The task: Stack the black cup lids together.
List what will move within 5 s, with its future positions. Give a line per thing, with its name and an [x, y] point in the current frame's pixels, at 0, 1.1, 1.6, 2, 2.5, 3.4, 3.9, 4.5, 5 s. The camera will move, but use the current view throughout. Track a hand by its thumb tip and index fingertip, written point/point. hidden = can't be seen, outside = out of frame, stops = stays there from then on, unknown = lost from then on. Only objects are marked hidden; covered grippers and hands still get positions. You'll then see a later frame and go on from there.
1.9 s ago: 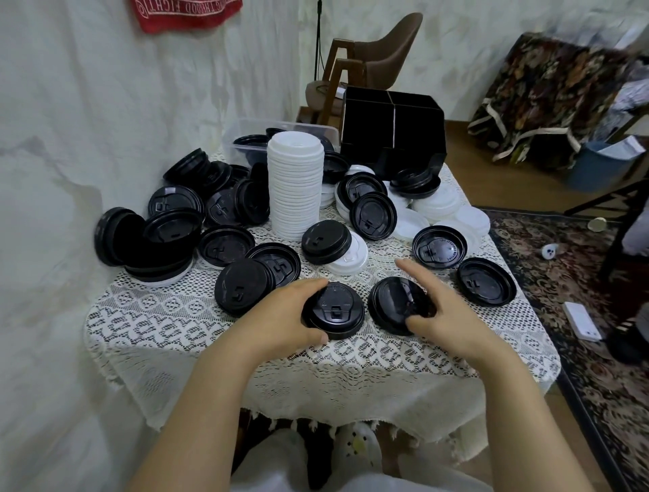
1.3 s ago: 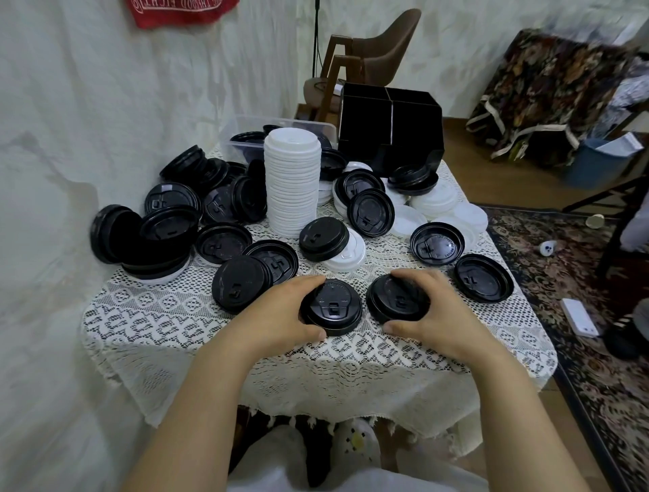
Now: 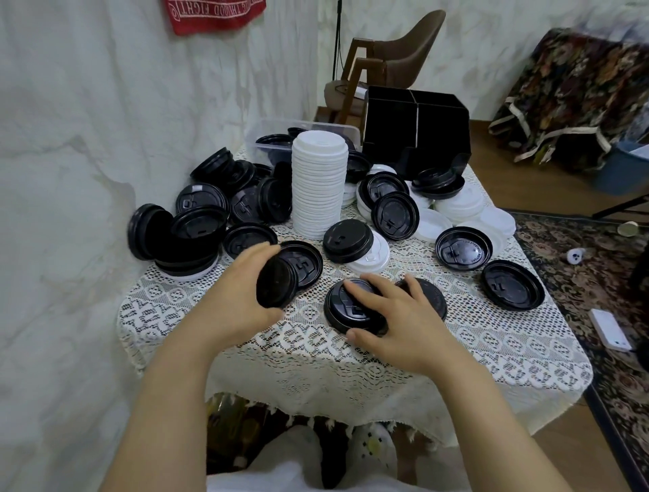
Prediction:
stack of black cup lids: [354, 307] [367, 313] stops
black cup lid: [424, 298] [424, 298] [424, 298] [419, 302] [424, 301] [369, 294] [359, 299] stops
black cup lid: [270, 282] [352, 288] [358, 303] [357, 301] [362, 302] hidden hidden hidden hidden
black cup lid: [298, 264] [298, 264] [298, 264] [298, 264] [298, 264] [298, 264] [298, 264] [301, 259] [294, 277]
left hand: [284, 310]/[283, 241] [361, 316]/[352, 250] [363, 331]/[359, 267] [365, 333]/[358, 268] [370, 332]/[365, 267] [358, 341]/[339, 248] [353, 335]/[351, 261] [282, 277]/[291, 257] [274, 233]/[295, 230]
right hand: [341, 325]/[339, 269] [347, 338]/[379, 244] [369, 326]/[371, 254] [398, 329]/[413, 261] [396, 307]/[430, 257] [362, 323]/[364, 262] [353, 330]/[357, 270] [349, 326]/[354, 268] [348, 326]/[354, 268]

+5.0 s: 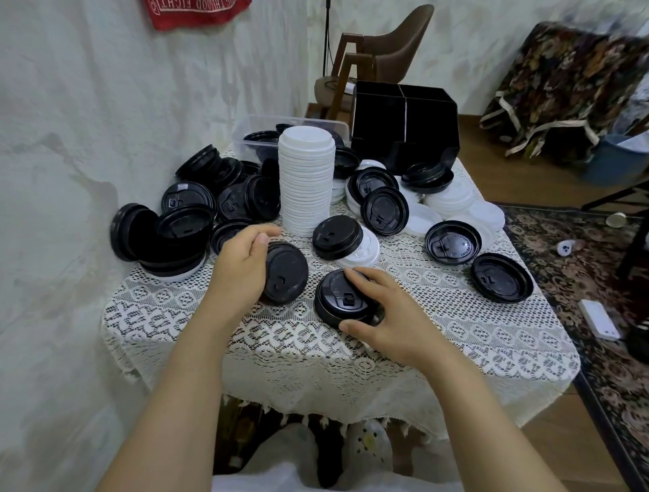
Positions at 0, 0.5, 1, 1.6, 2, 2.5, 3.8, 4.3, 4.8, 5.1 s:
black cup lid: [282, 271] [278, 276] [292, 274] [334, 274] [349, 288] [351, 295] stops
black cup lid: [452, 242] [452, 242] [452, 242] [452, 242] [452, 242] [452, 242] [453, 243] [426, 235] [420, 279] [414, 277]
left hand: [261, 231]/[283, 228] [286, 303]/[268, 245] [306, 295]/[285, 243] [353, 294]/[327, 235] [376, 309]/[347, 254] [348, 313]/[340, 255] [348, 325]/[343, 266] stops
right hand: [338, 323]/[344, 264] [338, 322]/[344, 264] [337, 321]/[343, 264] [338, 327]/[359, 253] [350, 330]/[349, 263] [357, 322]/[353, 267] [449, 264]/[446, 246] [443, 233]/[428, 234] [403, 263]/[430, 240] [394, 287]/[424, 245]

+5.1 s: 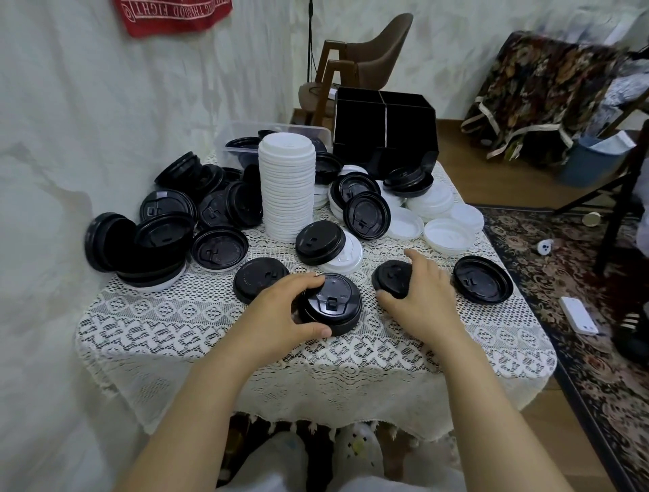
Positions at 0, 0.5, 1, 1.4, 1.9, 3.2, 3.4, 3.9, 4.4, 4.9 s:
black cup lid: [261, 280] [261, 280] [261, 280] [261, 280] [261, 280] [265, 283] [265, 283] [267, 275] [323, 285] [334, 293]
black cup lid: [396, 280] [397, 275] [336, 292] [333, 297] [332, 298] [331, 299] [331, 299] [331, 299] hidden hidden
left hand: [332, 329]/[327, 269] [333, 330]/[325, 267] [331, 334]/[312, 252] [324, 328]/[320, 263] [322, 319]/[317, 264] [295, 289]/[268, 240] [294, 287]/[263, 242] [292, 286]/[262, 235] [333, 311]/[318, 239] [355, 314]/[338, 261]
right hand: [377, 291]/[406, 248] [380, 292]/[399, 249] [332, 322]/[325, 265] [326, 328]/[317, 271] [324, 330]/[323, 272] [321, 333]/[319, 275] [321, 334]/[318, 275] [321, 332]/[320, 275] [323, 334]/[334, 262] [327, 335]/[338, 257]

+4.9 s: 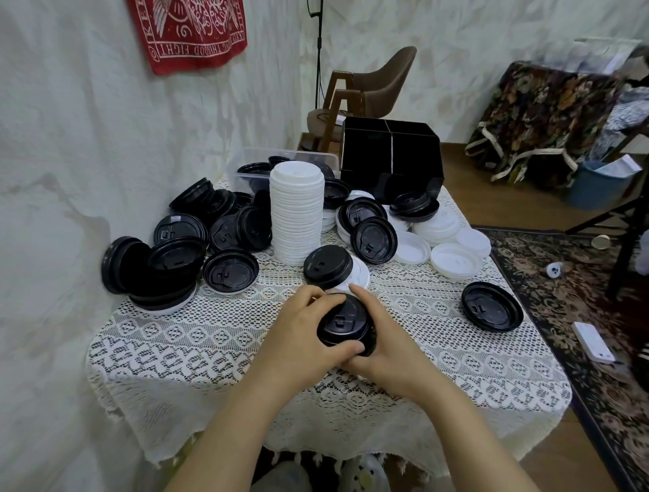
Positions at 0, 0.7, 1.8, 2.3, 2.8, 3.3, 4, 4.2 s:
black cup lid: [492, 306] [492, 306] [471, 299] [431, 301] [424, 293] [431, 290] stops
black cup lid: hidden hidden [465, 298] [429, 295] [426, 287] [407, 327] [407, 311] [387, 302]
left hand: [362, 341]/[346, 287] [343, 349]/[343, 295] [345, 347]/[344, 295] [345, 347]/[346, 296] [346, 348]/[346, 297] [347, 346]/[347, 295] [347, 353]/[345, 296] [345, 354]/[337, 282]
right hand: [335, 362]/[346, 282] [350, 345]/[343, 292] [452, 305]/[460, 293] [411, 290]/[447, 261] [405, 301]/[436, 263] [400, 348]/[401, 292] [394, 333]/[404, 282] [378, 326]/[385, 276]

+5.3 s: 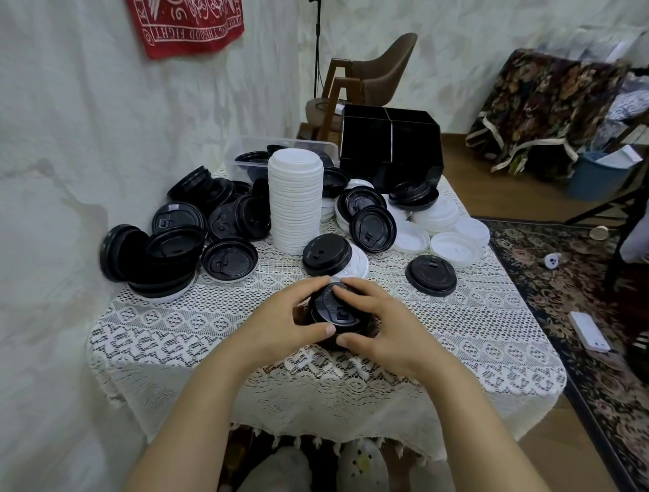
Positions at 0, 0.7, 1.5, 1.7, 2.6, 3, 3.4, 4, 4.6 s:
black cup lid: [229, 259] [231, 257] [274, 295] [276, 298] [326, 291] [337, 303] stops
left hand: [335, 328]/[332, 273] [234, 277]/[238, 274] [248, 280]/[256, 267] [255, 286]/[264, 274] [338, 315]/[322, 254] [349, 328]/[336, 264] [348, 335]/[338, 269] [344, 343]/[341, 281] [346, 342]/[340, 280]
right hand: [337, 337]/[333, 283] [335, 336]/[330, 284] [334, 338]/[329, 284] [334, 338]/[330, 284] [335, 342]/[339, 272] [334, 349]/[344, 274] [358, 326]/[353, 279] [356, 327]/[339, 282] [406, 280]/[439, 262]

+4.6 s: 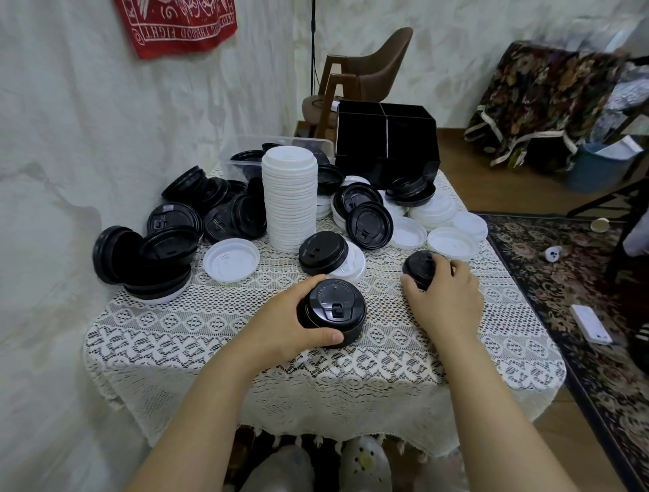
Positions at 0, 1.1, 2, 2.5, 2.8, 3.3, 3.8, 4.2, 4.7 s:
stack of black cup lids: [334, 321] [333, 320] [330, 321] [329, 321] [331, 320] [333, 317] [363, 308] stops
black cup lid: [426, 270] [397, 289] [340, 298] [334, 303] [333, 303] [334, 302] [365, 296] stops
black cup lid: [322, 253] [322, 253] [322, 253] [322, 253] [322, 253] [325, 252] [317, 257] [300, 275] [299, 274]
left hand: [343, 340]/[336, 278] [344, 339]/[331, 273] [339, 346]/[329, 268] [334, 343]/[325, 270] [302, 267]/[304, 240] [323, 278]/[320, 236] [318, 277]/[310, 246] [306, 299]/[288, 273] [314, 296]/[293, 249]
right hand: [403, 276]/[436, 258] [376, 302]/[411, 251] [343, 330]/[329, 273] [336, 334]/[328, 279] [337, 334]/[328, 280] [329, 342]/[324, 281] [352, 337]/[358, 279] stops

